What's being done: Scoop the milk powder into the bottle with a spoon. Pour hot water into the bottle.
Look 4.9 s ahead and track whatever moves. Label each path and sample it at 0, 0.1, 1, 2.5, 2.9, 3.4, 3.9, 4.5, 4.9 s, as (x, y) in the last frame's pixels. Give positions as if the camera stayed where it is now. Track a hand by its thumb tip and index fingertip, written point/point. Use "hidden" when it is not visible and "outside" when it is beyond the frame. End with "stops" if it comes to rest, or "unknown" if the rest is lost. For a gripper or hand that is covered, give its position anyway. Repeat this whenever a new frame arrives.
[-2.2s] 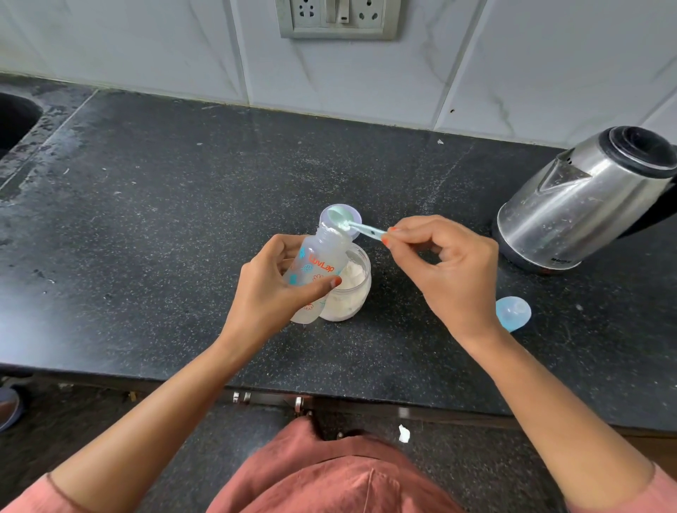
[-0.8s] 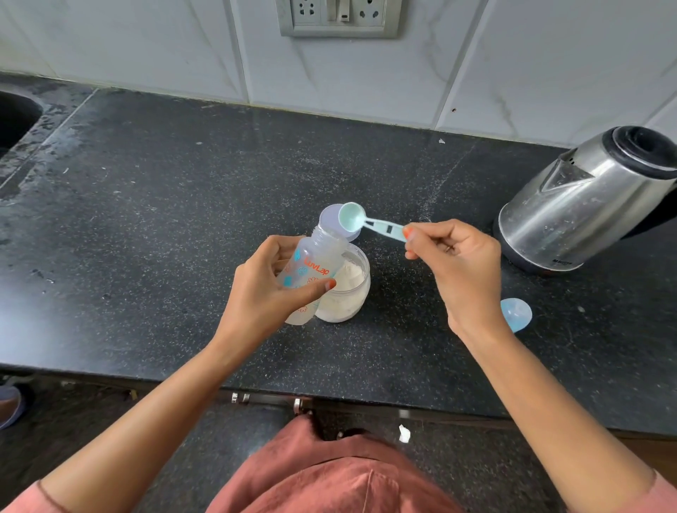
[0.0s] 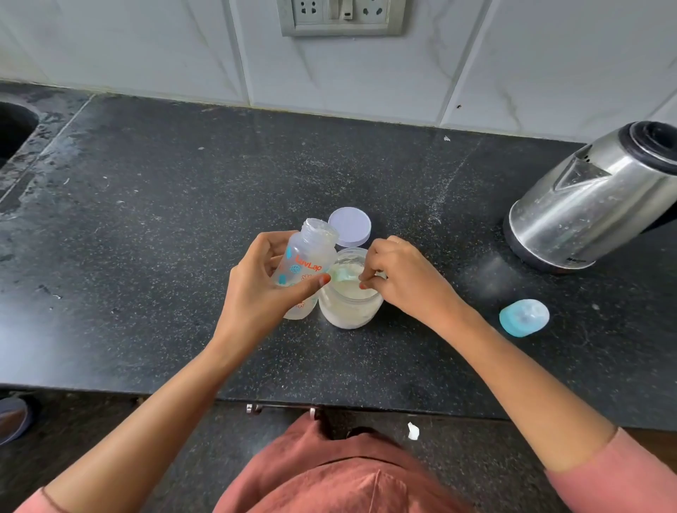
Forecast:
clear baby bottle with colored print: (304, 265) (305, 261) (386, 186) (532, 203) (517, 197) (491, 204) (480, 211) (470, 214) (467, 216)
steel electric kettle with black handle: (594, 201) (594, 201) (594, 201) (596, 204) (595, 203) (614, 191) stops
left hand: (332, 280)/(306, 237) (333, 277)/(307, 234) (410, 202)/(384, 154) (559, 213)/(520, 182) (534, 210)/(519, 174) (506, 220)/(492, 184) (496, 228)/(479, 193) (485, 229)/(469, 196) (481, 231)/(466, 199)
right hand: (359, 276)/(359, 270) (358, 279)/(358, 271) (429, 251)/(423, 248) outside outside outside outside outside outside

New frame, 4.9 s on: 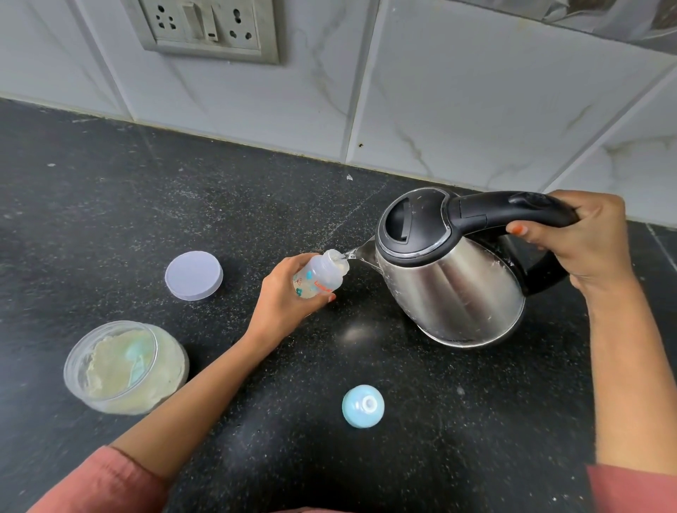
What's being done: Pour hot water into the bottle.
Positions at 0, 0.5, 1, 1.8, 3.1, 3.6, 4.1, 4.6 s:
clear baby bottle with colored print: (317, 277) (316, 277) (315, 277) (317, 277) (323, 281) (325, 280) (336, 278) (342, 280)
steel electric kettle with black handle: (447, 271) (448, 273) (449, 274) (448, 275) (447, 276) (448, 277) (470, 275) (496, 279)
left hand: (332, 296)/(320, 257) (329, 296)/(317, 257) (328, 295)/(315, 256) (330, 298)/(316, 258) (336, 300)/(322, 261) (339, 299)/(324, 260) (352, 298)/(336, 258) (360, 295)/(345, 255)
right hand: (524, 212)/(518, 197) (525, 216)/(517, 196) (527, 216)/(520, 201) (526, 219)/(518, 202) (526, 221)/(520, 198) (527, 222)/(519, 196) (578, 223)/(564, 205) (609, 246)/(609, 243)

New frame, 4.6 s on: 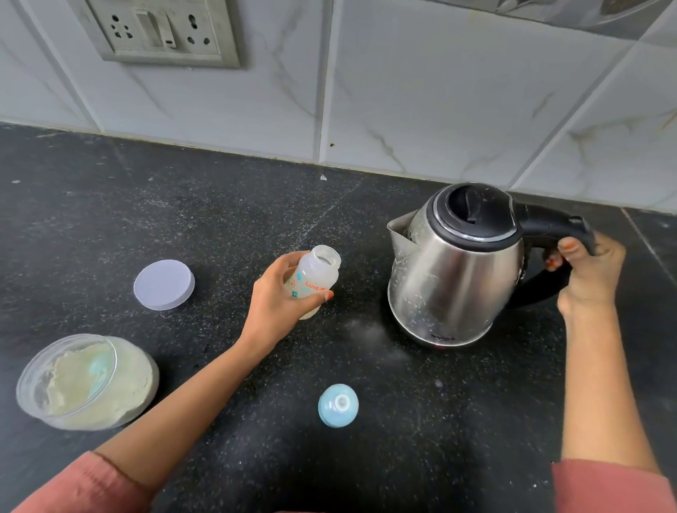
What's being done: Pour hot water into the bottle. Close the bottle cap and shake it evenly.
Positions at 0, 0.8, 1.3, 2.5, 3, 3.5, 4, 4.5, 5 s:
clear baby bottle with colored print: (311, 279) (327, 285) (330, 290) (257, 397) (259, 391) (253, 397) (251, 399) stops
steel electric kettle with black handle: (457, 269) (471, 273) (471, 276) (451, 289) stops
blue bottle cap with clear cover: (338, 405) (338, 405) (338, 405) (339, 401) (330, 378) (261, 378) (256, 382) (254, 383) (262, 379)
left hand: (330, 294)/(313, 255) (344, 301)/(328, 259) (349, 304)/(332, 263) (274, 424)/(265, 367) (274, 421)/(264, 366) (279, 418)/(266, 364) (274, 416)/(267, 361) stops
right hand: (563, 229)/(562, 226) (596, 247)/(563, 236) (593, 254)/(580, 238) (310, 414)/(330, 378) (304, 389)/(333, 344) (246, 401)/(249, 343) (244, 410)/(241, 339) (241, 418)/(248, 332) (235, 419)/(267, 333)

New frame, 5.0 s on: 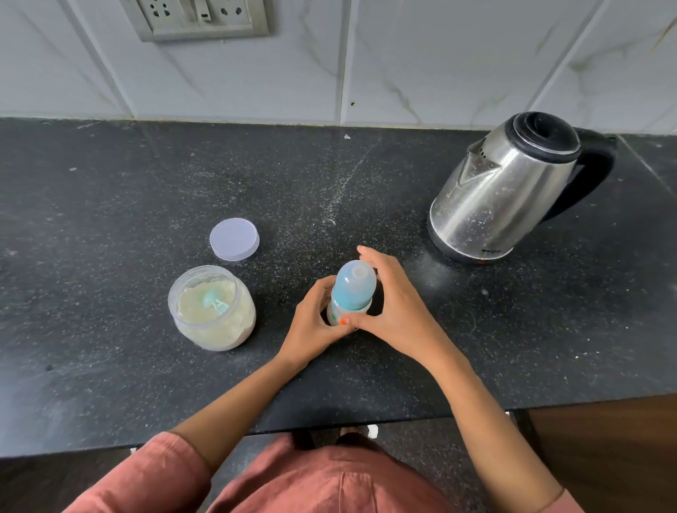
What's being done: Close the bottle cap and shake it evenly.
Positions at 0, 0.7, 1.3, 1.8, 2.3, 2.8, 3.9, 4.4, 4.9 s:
left hand: (363, 320)/(347, 278) (363, 320)/(347, 278) (361, 320)/(346, 278) (362, 319)/(347, 279) (363, 320)/(347, 281) (365, 323)/(348, 283) (365, 316)/(347, 285) (368, 317)/(348, 287) (353, 333)/(342, 280)
right hand: (341, 317)/(354, 248) (350, 315)/(349, 257) (345, 315)/(354, 268) (346, 316)/(353, 269) (346, 315)/(349, 266) (348, 316)/(346, 268) (339, 315)/(343, 275) (331, 306)/(352, 270) (327, 316)/(355, 282)

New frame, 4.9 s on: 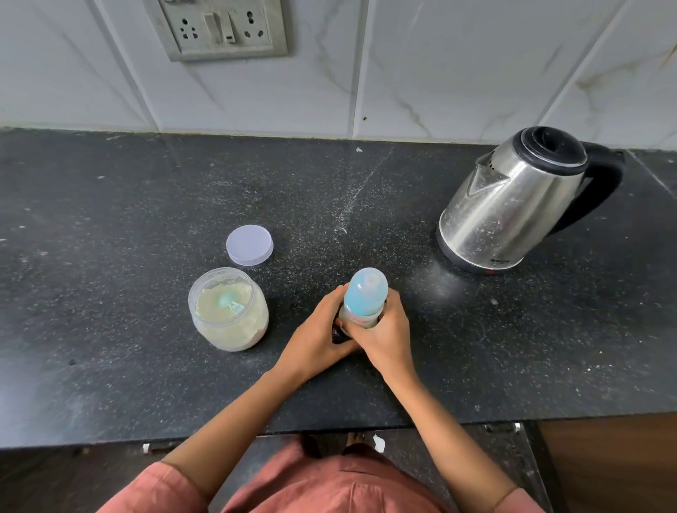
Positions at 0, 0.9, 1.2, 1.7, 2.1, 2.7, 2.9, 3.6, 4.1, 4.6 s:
clear baby bottle with colored print: (359, 318) (406, 304) (394, 313) (420, 275) (422, 268) (386, 308) (403, 284) (417, 273) (391, 307) (390, 305)
blue bottle cap with clear cover: (366, 291) (439, 261) (420, 262) (467, 241) (472, 244) (417, 254) (449, 248) (468, 250) (429, 261) (422, 253)
left hand: (363, 338)/(352, 286) (341, 288)/(334, 260) stops
right hand: (337, 320)/(365, 288) (420, 284)/(409, 274) (396, 292)/(398, 282) (431, 257)/(431, 248) (436, 252)/(433, 244) (389, 287)/(392, 273) (413, 264)/(413, 255) (431, 256)/(426, 249) (386, 289)/(394, 273) (393, 285)/(395, 268)

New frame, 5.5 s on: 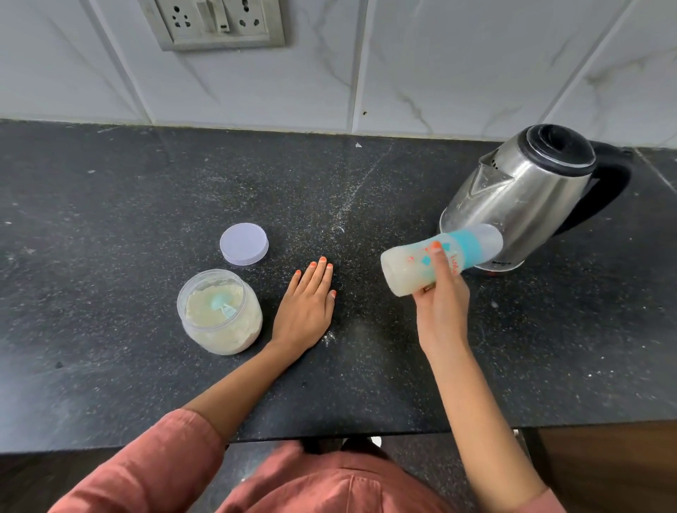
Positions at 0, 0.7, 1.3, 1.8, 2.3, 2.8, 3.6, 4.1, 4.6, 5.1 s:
clear baby bottle with colored print: (421, 265) (421, 275) (376, 315) (414, 284) (422, 277) (387, 313) (374, 337) (407, 298) (426, 279) (383, 318)
blue bottle cap with clear cover: (476, 245) (474, 253) (405, 259) (465, 247) (476, 254) (418, 258) (388, 279) (453, 257) (485, 257) (413, 262)
right hand: (428, 247)/(434, 238) (434, 255)/(433, 247) (371, 294)/(377, 281) (425, 261)/(429, 249) (431, 259)/(432, 249) (385, 289)/(390, 278) (362, 326)/(369, 301) (420, 274)/(419, 263) (429, 265)/(437, 251) (378, 297)/(386, 282)

